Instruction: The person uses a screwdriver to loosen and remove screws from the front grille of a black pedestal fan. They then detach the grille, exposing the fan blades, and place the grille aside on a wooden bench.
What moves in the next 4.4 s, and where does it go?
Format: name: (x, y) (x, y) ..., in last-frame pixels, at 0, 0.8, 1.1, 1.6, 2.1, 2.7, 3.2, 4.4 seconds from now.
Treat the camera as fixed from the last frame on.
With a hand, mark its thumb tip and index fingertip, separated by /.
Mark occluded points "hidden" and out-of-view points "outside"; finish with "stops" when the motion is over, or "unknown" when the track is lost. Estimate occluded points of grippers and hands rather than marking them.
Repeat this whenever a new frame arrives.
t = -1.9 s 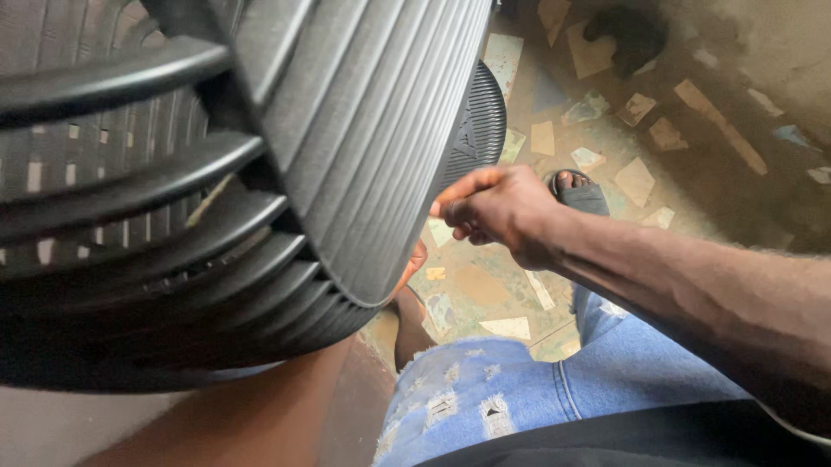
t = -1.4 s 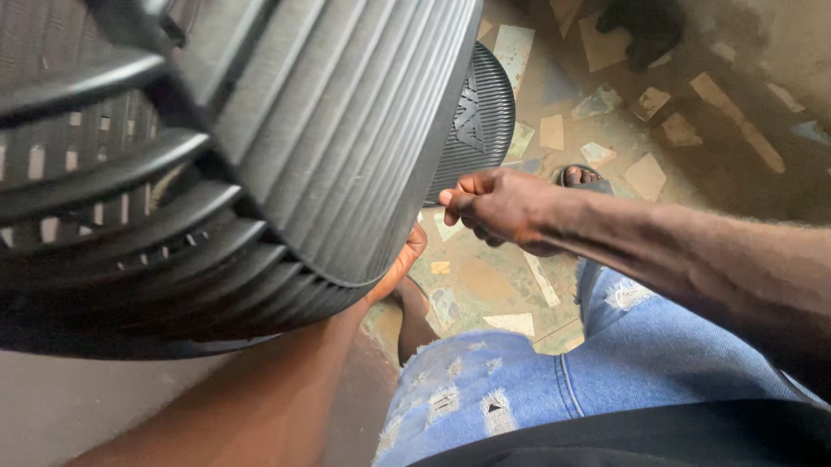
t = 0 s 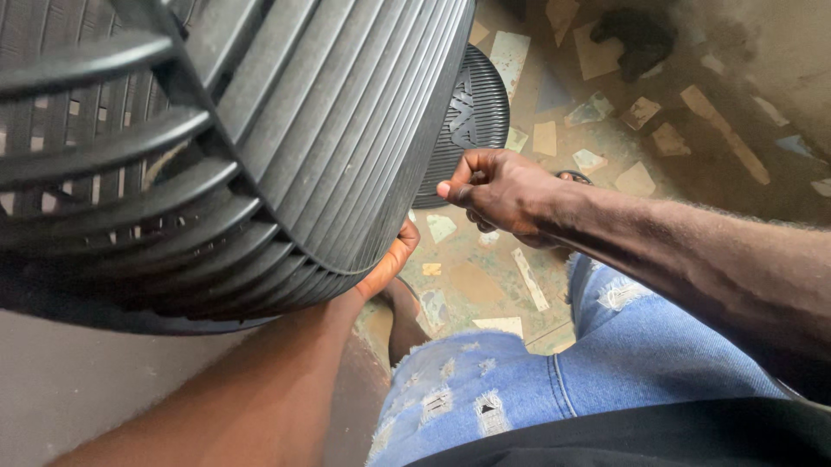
small screwdriver with clear and red handle: hidden (469, 186) (455, 190) (453, 193) (459, 189) (488, 176) (485, 174) (468, 196)
left hand: (359, 192)/(371, 191) (360, 180)/(369, 183) (362, 187)/(367, 191) (368, 194)/(382, 187) (369, 198)/(378, 198) (363, 213)/(367, 212) (367, 206)/(373, 204) (376, 185)/(390, 184)
right hand: (437, 186)/(454, 198) (452, 191)/(456, 183) (449, 168)/(453, 192) (452, 196)/(451, 193) (463, 192)/(461, 186) (513, 170)/(500, 170) (508, 171)/(499, 169) (486, 193)/(477, 192)

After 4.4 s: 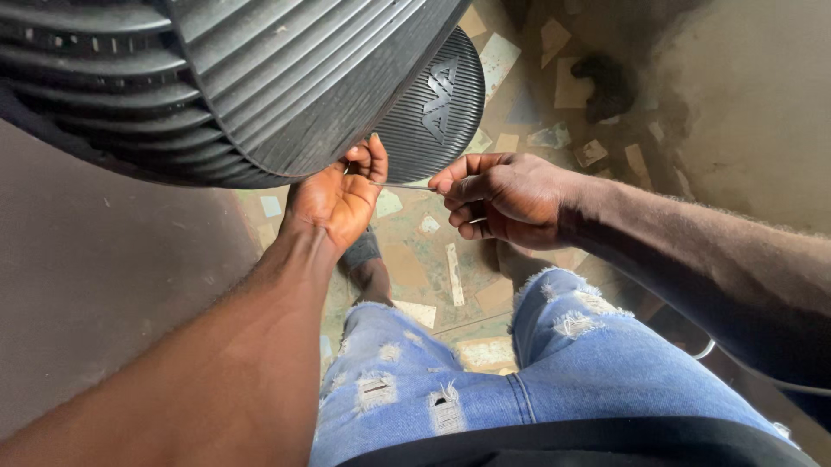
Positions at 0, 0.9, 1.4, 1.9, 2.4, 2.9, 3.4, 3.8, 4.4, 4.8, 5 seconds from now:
small screwdriver with clear and red handle: (431, 189) (668, 144) outside hidden outside outside outside outside outside outside outside
left hand: (335, 128)/(351, 135) (607, 89)/(609, 99) unknown
right hand: (450, 195)/(442, 189) (685, 169)/(679, 151) outside unknown

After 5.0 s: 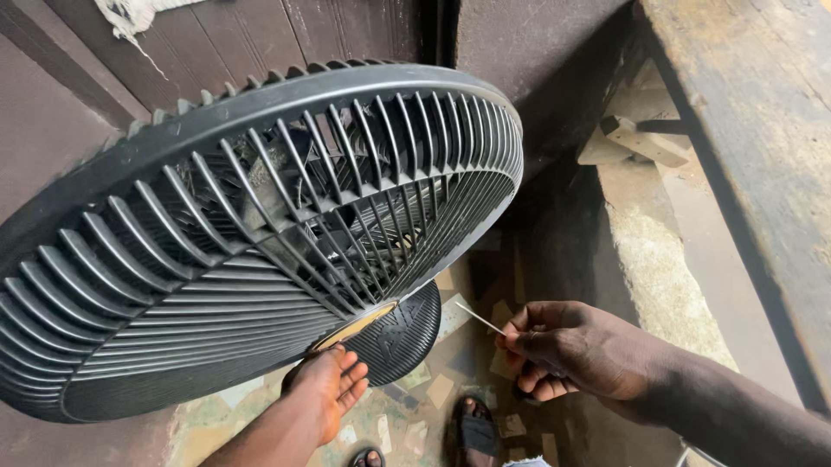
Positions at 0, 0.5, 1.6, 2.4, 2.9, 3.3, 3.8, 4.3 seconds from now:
black pedestal fan: (279, 240) (279, 240) (279, 240) (279, 240) (279, 240) (322, 239) (321, 226) (367, 187)
small screwdriver with clear and red handle: (501, 333) (499, 331) (404, 346) (419, 317) (400, 310) (420, 309) (413, 330) (448, 361)
left hand: (340, 349)/(347, 350) (408, 349)/(408, 352) (335, 290)/(328, 285) (279, 174)/(246, 114) (249, 23)/(273, 88) (369, 119)/(367, 146) (352, 156)/(349, 178) (302, 165)/(300, 187)
right hand: (501, 329)/(507, 352) (489, 332)/(501, 354) (394, 349)/(398, 362) (398, 314)/(411, 353) (390, 311)/(395, 343) (398, 300)/(384, 329) (397, 325)/(380, 353) (421, 366)/(417, 368)

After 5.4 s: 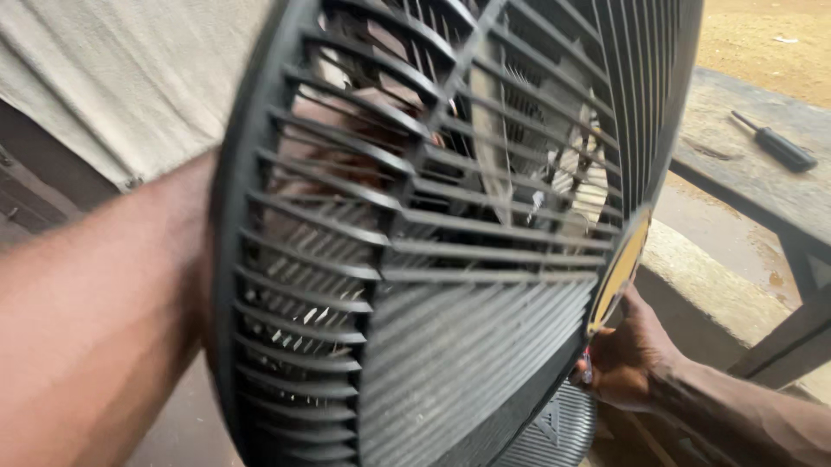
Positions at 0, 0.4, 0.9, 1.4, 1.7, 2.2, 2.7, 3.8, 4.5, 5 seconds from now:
black pedestal fan: (448, 233) (499, 242) (552, 263) (546, 285) (547, 290) (581, 321) (602, 319) (546, 372) stops
small screwdriver with clear and red handle: (586, 358) (604, 387) (623, 399) (642, 410) (652, 409) (652, 437) (666, 430) outside (345, 438) (275, 271)
left hand: (322, 224)/(328, 241) (424, 193)/(426, 209) (484, 176)/(485, 191) (505, 197)/(506, 210) (511, 196)/(512, 209) (532, 235)/(511, 251) (545, 231)/(525, 252) (441, 460)/(451, 462) (347, 374)/(343, 420) (273, 238)/(300, 251)
right hand: (621, 272)/(570, 318) (608, 330)/(582, 348) (633, 354)/(633, 373) (661, 349)/(623, 381) (679, 355)/(630, 384) (650, 358)/(630, 379) (653, 379)/(630, 398) (617, 459)/outside (342, 417)/(322, 449) (270, 255)/(281, 285)

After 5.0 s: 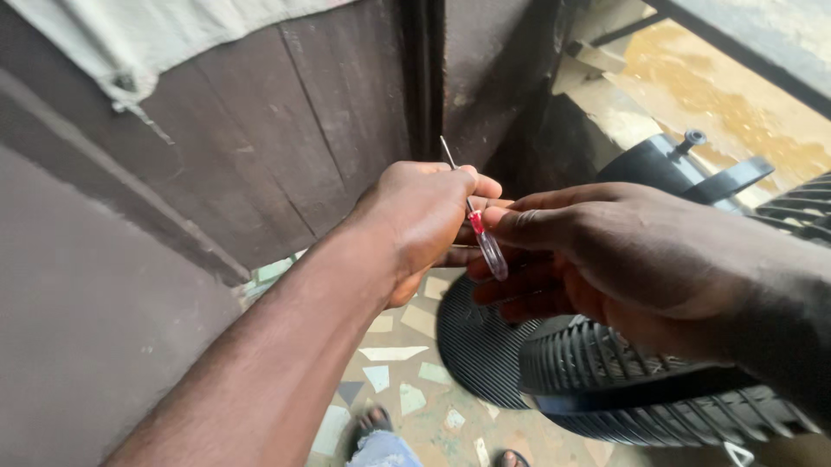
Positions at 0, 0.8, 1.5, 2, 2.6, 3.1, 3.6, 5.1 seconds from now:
small screwdriver with clear and red handle: (476, 223) (450, 215) (483, 223) (486, 230) (490, 235) (470, 177) (428, 205) (698, 144)
thin black power cord: (443, 235) (443, 235) (443, 235) (443, 235) (448, 224) (485, 185) (438, 163) hidden
left hand: (471, 174)/(499, 196) (482, 212)/(471, 211) (513, 223)/(511, 226) (517, 223)/(510, 229) (511, 226)/(516, 233) (483, 157)/(484, 175) (454, 188)/(456, 210) (623, 118)/(617, 157)
right hand: (498, 204)/(485, 244) (491, 195)/(480, 206) (540, 235)/(525, 245) (541, 250)/(537, 250) (531, 256)/(530, 255) (532, 271)/(526, 267) (485, 202)/(480, 208) (688, 161)/(631, 218)

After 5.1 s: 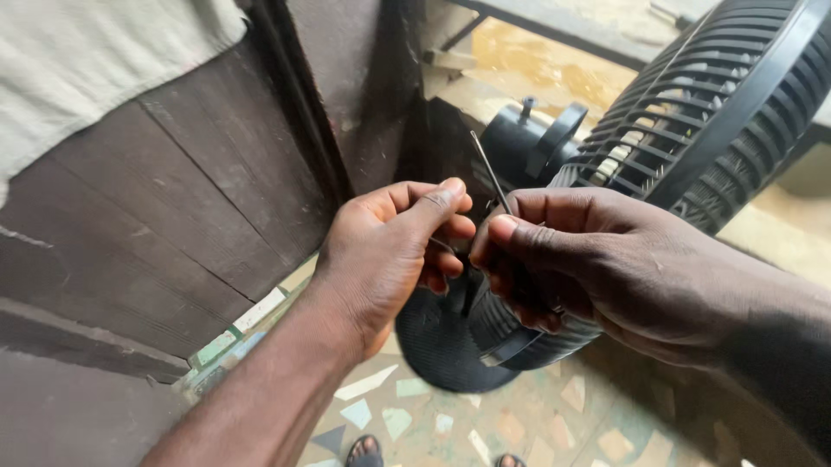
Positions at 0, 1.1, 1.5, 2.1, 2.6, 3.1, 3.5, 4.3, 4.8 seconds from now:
small screwdriver with clear and red handle: (504, 208) (663, 304) (697, 297) (657, 295) (590, 290) (575, 291) (564, 299) (539, 283) (523, 283)
left hand: (454, 198)/(463, 221) (577, 335)/(562, 345) (573, 331)/(567, 330) (520, 335)/(522, 328) (480, 334)/(477, 326) (447, 315)/(453, 288) (464, 299)/(470, 282) (486, 276)/(486, 269) (485, 280)/(497, 271)
right hand: (502, 221)/(485, 269) (678, 329)/(691, 354) (695, 307)/(703, 331) (656, 304)/(663, 320) (579, 296)/(586, 312) (564, 288)/(569, 307) (559, 294)/(561, 315) (541, 286)/(534, 289) (532, 287)/(524, 292)

